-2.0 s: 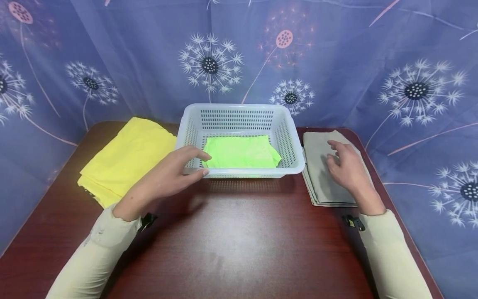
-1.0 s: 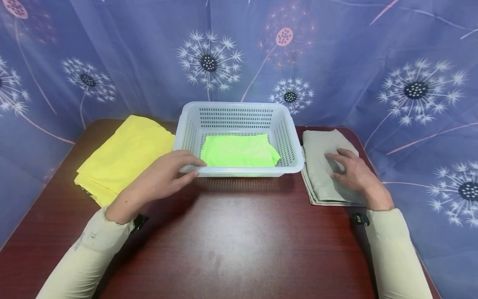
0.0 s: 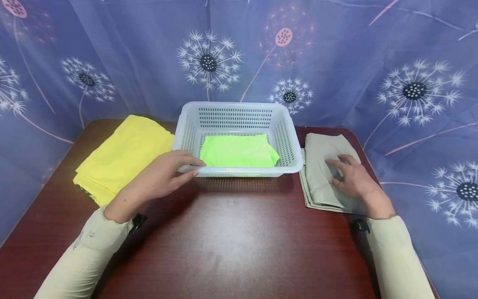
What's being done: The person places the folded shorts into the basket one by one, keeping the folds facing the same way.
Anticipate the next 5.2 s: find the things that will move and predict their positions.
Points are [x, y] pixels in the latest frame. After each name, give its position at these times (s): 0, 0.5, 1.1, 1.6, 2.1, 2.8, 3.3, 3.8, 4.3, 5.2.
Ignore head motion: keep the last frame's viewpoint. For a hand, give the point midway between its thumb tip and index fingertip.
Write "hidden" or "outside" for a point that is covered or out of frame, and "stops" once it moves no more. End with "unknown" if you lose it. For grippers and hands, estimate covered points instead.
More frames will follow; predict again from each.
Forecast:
folded grey shorts: [335, 171] [335, 174] [334, 181] [334, 184] [334, 184] [333, 185] [332, 189] [329, 194] [325, 198] [321, 202]
right hand: [332, 170] [332, 172] [332, 177] [336, 178] [342, 179] [340, 177] [338, 179] [336, 185] [333, 192] [331, 197]

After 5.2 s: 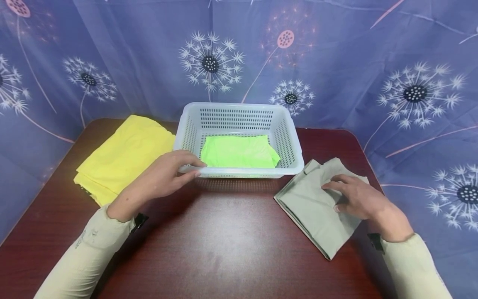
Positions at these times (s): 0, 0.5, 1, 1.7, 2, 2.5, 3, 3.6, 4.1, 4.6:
folded grey shorts: [322, 203] [315, 209] [309, 215] [301, 219] [297, 221] [291, 225] [285, 226] [277, 229] [271, 231] [265, 230]
right hand: [331, 198] [327, 206] [321, 212] [315, 219] [309, 220] [302, 224] [293, 227] [283, 232] [276, 232] [269, 232]

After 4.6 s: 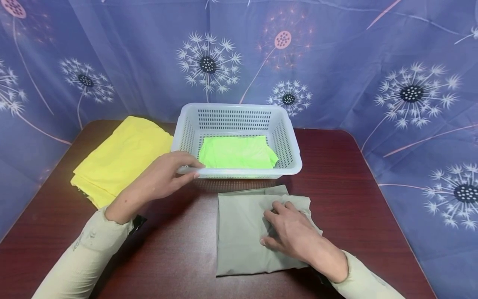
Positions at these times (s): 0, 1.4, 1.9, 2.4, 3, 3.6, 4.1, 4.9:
folded grey shorts: [263, 231] [249, 229] [244, 227] stops
left hand: [203, 172] [202, 171] [202, 171] [202, 172] [202, 171] [202, 172] [202, 170] [205, 189]
right hand: [268, 233] [251, 230] [247, 229] [245, 228] [245, 229] [248, 229] [254, 228] [271, 225]

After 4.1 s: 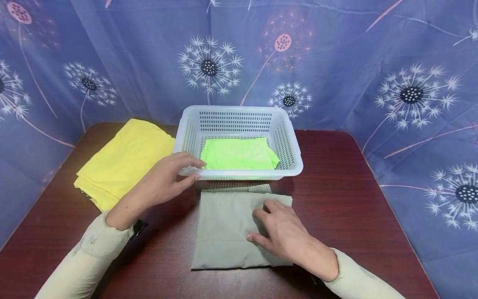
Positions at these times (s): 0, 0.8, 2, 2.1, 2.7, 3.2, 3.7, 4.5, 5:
left hand: [203, 171] [207, 190] [198, 206] [199, 208] [202, 215] [202, 218] [201, 219] [203, 220] [204, 222]
right hand: [255, 229] [273, 226] [288, 225] [289, 225] [287, 228] [280, 226] [276, 225] [274, 222] [273, 219]

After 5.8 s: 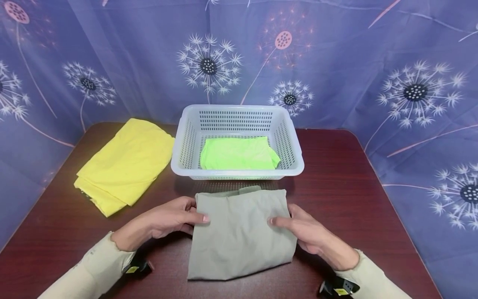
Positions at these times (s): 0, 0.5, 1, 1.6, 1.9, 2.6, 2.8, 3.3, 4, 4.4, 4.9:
folded grey shorts: [241, 233] [242, 235] [243, 234] [244, 229] [245, 226] [246, 207] [247, 201] [249, 189] [250, 171] [250, 163] [250, 152]
left hand: [211, 219] [211, 222] [209, 220] [206, 214] [208, 209] [210, 188] [212, 183] [215, 174] [215, 157] [216, 148] [213, 137]
right hand: [270, 220] [269, 222] [272, 223] [275, 221] [276, 218] [279, 198] [279, 194] [281, 183] [283, 163] [284, 155] [282, 144]

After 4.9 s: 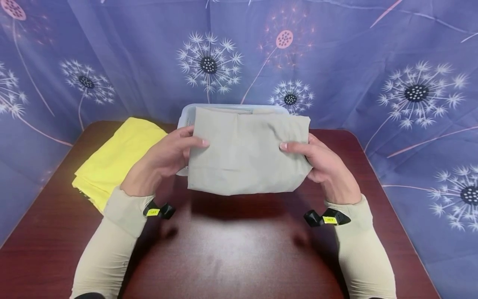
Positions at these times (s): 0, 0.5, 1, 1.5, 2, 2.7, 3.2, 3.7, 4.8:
folded grey shorts: [250, 152] [251, 141] [251, 136] [249, 131] [246, 134] [243, 141] [242, 144] [241, 146] [240, 150]
left hand: [213, 137] [214, 129] [215, 123] [213, 117] [213, 120] [210, 129] [210, 134] [208, 136] [208, 140]
right hand: [283, 144] [284, 134] [284, 126] [281, 120] [277, 123] [270, 130] [268, 133] [269, 135] [269, 138]

